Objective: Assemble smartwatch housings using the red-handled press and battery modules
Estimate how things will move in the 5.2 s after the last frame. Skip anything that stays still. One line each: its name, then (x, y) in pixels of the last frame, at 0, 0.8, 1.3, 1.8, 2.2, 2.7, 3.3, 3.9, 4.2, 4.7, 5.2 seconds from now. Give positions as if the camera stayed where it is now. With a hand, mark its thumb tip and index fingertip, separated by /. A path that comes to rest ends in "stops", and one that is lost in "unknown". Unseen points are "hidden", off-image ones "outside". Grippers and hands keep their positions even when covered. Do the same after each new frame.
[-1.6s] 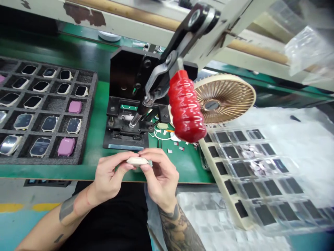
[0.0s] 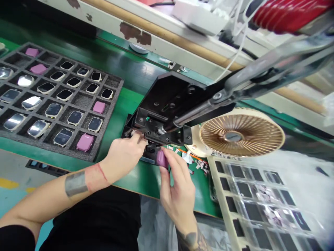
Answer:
red-handled press lever: (292, 13) (292, 13) (257, 84) (228, 142) (169, 127) stops
pink smartwatch: (162, 159) (97, 124) (90, 86) (113, 82) stops
smartwatch housing with yellow flex cable: (107, 93) (107, 93) (107, 93) (107, 93) (106, 90) (105, 85) (139, 161) (138, 160) (139, 161) (137, 159) (136, 158)
black tweezers: (169, 174) (169, 174) (169, 174) (169, 174) (169, 174) (177, 185) (194, 194) (167, 184) (167, 183) (175, 183) (174, 184)
left hand: (137, 146)/(142, 141) (96, 125)/(103, 123) (89, 81)/(91, 81) (114, 80)/(115, 74) (116, 98)/(113, 91) (107, 91)/(105, 92) (142, 160)/(143, 158) (143, 162)/(144, 158) (143, 163)/(144, 159) (142, 160)/(142, 149) (141, 160)/(140, 148)

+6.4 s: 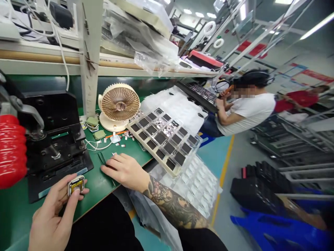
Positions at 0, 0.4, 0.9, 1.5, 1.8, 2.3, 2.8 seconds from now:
small silver battery module: hidden hidden hidden (164, 120) (121, 154) (85, 178) (112, 158)
left hand: (80, 189)/(75, 174) (79, 193)/(71, 176) (81, 193)/(73, 183) (78, 191)/(71, 185) (78, 187)/(76, 186) (81, 188)/(83, 185) (80, 190)/(81, 185)
right hand: (108, 171)/(104, 172) (161, 124)/(156, 124) (163, 122)/(159, 122) (167, 122)/(163, 120) (123, 155)/(121, 154) (86, 176)/(83, 176) (117, 158)/(114, 158)

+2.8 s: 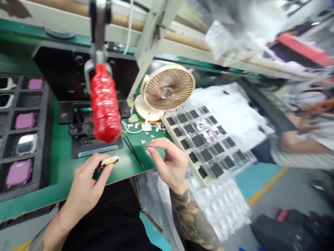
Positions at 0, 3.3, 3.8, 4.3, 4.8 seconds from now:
beige compartment tray of small parts: (194, 145) (184, 143) (182, 144) (182, 147) (182, 147)
right hand: (153, 147)/(151, 147) (219, 160)/(215, 156) (226, 157)/(212, 155) (186, 139)/(180, 133) (174, 131)/(169, 130)

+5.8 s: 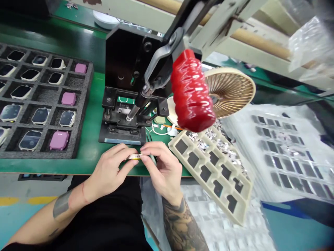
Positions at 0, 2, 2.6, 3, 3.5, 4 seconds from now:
smartwatch housing with yellow flex cable: (135, 156) (128, 148) (128, 145) (130, 149) (126, 151) (114, 150)
cream watch back cover: hidden (257, 210) (135, 145) (131, 146) (126, 147) (115, 147)
left hand: (136, 159)/(139, 157) (134, 155)/(125, 139) (130, 154)/(130, 135) (129, 152)/(132, 138) (125, 148)/(128, 143) (124, 158)/(115, 146)
right hand: (142, 155)/(140, 154) (229, 193)/(251, 199) (139, 152)/(138, 141) (136, 151)/(135, 141) (139, 147)/(137, 139) unknown

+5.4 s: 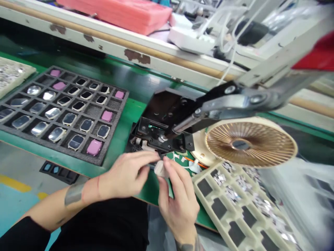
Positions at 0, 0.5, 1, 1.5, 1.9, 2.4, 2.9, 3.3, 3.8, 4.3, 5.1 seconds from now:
red-handled press lever: (318, 56) (264, 111) (224, 150) stops
cream smartwatch with back cover: (161, 168) (103, 110) (115, 105) stops
smartwatch housing with yellow flex cable: (103, 130) (103, 130) (103, 130) (102, 130) (101, 130) (137, 162) (141, 162) (145, 166) (148, 168) (143, 166) (143, 165)
black tweezers: (173, 184) (173, 184) (173, 184) (168, 173) (182, 202) (187, 192) (188, 192) (177, 192) (168, 184) (170, 185) (156, 176)
left hand: (149, 167)/(161, 158) (104, 108)/(105, 105) (114, 99)/(117, 96) (107, 132)/(101, 128) (101, 132)/(101, 124) (131, 158)/(143, 153) (142, 162)/(147, 156) (143, 164)/(151, 160) (146, 172)/(151, 162) (148, 172)/(149, 155) (144, 172)/(147, 157)

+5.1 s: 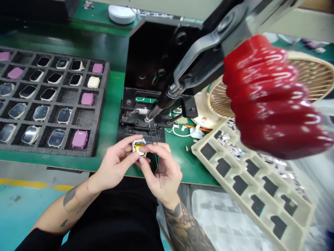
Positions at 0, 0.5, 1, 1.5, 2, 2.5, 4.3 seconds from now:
smartwatch housing with yellow flex cable: (139, 147) (137, 147) (141, 150) (137, 148) (132, 145) (140, 157) (149, 168)
black tweezers: (156, 155) (180, 175) (173, 165) (180, 165) (233, 202) outside (164, 158)
black foam watch tray: (46, 101) (46, 101) (46, 101) (46, 101) (46, 101) (46, 101) (63, 117)
left hand: (141, 154)/(143, 136) (142, 148)/(143, 142) (144, 152)/(149, 146) (141, 149)/(141, 136) (135, 146)/(136, 134) (145, 157)/(140, 144) outside
right hand: (142, 159)/(146, 148) (168, 166)/(170, 161) (159, 157)/(158, 154) (172, 161)/(171, 157) (236, 200)/(221, 197) (307, 188)/(315, 180) (118, 172)/(122, 144)

